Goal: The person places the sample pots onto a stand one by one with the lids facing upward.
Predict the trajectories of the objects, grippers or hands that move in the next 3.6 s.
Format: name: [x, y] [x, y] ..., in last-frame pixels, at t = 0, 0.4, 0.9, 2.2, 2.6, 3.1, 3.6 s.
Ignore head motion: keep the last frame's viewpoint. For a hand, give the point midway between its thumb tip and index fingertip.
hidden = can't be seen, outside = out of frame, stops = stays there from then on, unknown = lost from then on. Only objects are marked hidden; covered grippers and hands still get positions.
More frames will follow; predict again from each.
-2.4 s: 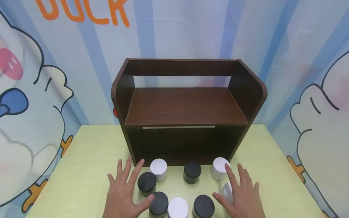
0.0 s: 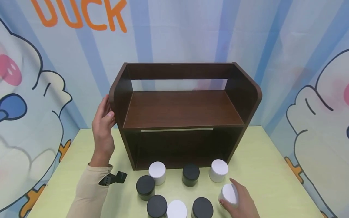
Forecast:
white sample pot: [228, 195] [229, 195] [229, 195] [230, 184] [225, 173] [225, 159] [226, 141]
left hand: [114, 104] [116, 98] [118, 87] stops
right hand: [221, 183] [222, 184] [223, 185] [221, 175] [217, 165] [217, 152] [219, 135]

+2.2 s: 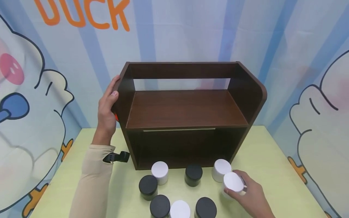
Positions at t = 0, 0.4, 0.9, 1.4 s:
white sample pot: [233, 184] [229, 173] [229, 159] [230, 141]
right hand: [224, 175] [220, 165] [221, 152] [223, 135]

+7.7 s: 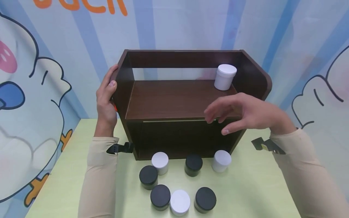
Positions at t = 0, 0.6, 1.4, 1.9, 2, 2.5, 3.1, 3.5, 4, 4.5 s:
right hand: [210, 122] [213, 138] [212, 140] [213, 141] [214, 141] [214, 145] [215, 150] stops

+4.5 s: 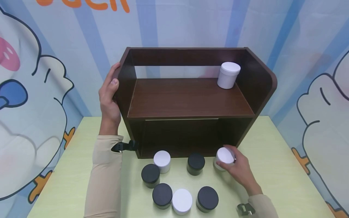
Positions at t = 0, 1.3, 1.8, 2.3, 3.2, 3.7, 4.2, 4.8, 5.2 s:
white sample pot: [224, 159] [227, 158] [225, 158] [226, 157] [229, 156] [228, 155] [229, 154] [230, 150] [232, 147]
right hand: [217, 151] [218, 150] [217, 151] [218, 150] [220, 149] [219, 150] [219, 148] [219, 144] [221, 141]

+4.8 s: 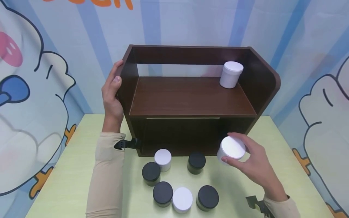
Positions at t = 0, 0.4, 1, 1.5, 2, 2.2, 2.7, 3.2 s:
white sample pot: [231, 150] [234, 147] [234, 142] [237, 133] [237, 121] [236, 117] [236, 107] [234, 96]
right hand: [221, 143] [223, 140] [224, 135] [227, 126] [226, 114] [226, 110] [227, 99] [230, 88]

